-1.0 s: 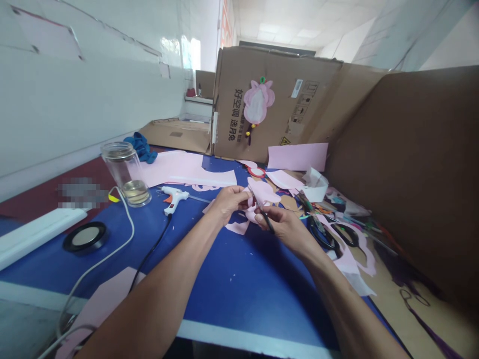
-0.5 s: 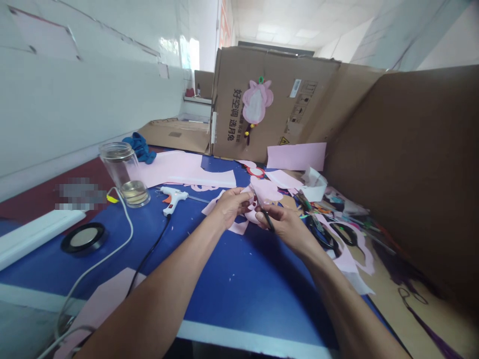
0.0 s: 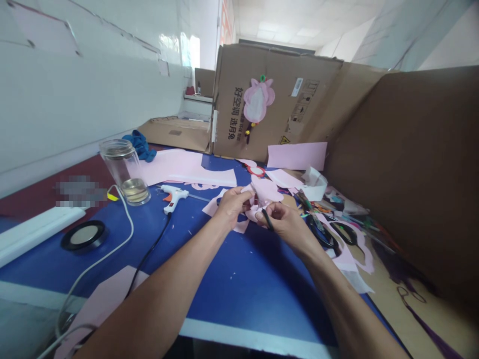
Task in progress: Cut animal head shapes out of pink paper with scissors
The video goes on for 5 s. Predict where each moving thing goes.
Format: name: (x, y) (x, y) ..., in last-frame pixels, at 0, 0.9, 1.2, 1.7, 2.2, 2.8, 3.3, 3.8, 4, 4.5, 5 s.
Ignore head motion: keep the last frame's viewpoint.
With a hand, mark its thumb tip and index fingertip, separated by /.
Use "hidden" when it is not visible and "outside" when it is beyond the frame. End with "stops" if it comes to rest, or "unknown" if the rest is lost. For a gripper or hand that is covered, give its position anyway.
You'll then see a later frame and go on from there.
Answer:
black-handled scissors: (264, 211) (253, 215) (254, 215) (261, 206) stops
pink paper piece for an animal head: (261, 192) (251, 198) (251, 198) (256, 195) stops
left hand: (257, 194)/(252, 195) (257, 203)/(247, 188) (257, 206)/(249, 192) (259, 194)/(254, 193) (260, 191)/(255, 193) (256, 190)/(251, 193) stops
right hand: (253, 217)/(269, 217) (245, 221)/(254, 218) (246, 223)/(256, 214) (256, 209)/(258, 204) (257, 210)/(254, 209) (262, 206)/(255, 210) (264, 205)/(256, 210) (264, 205)/(256, 210) (263, 205)/(256, 210) (263, 206)/(256, 211) (263, 208)/(259, 213)

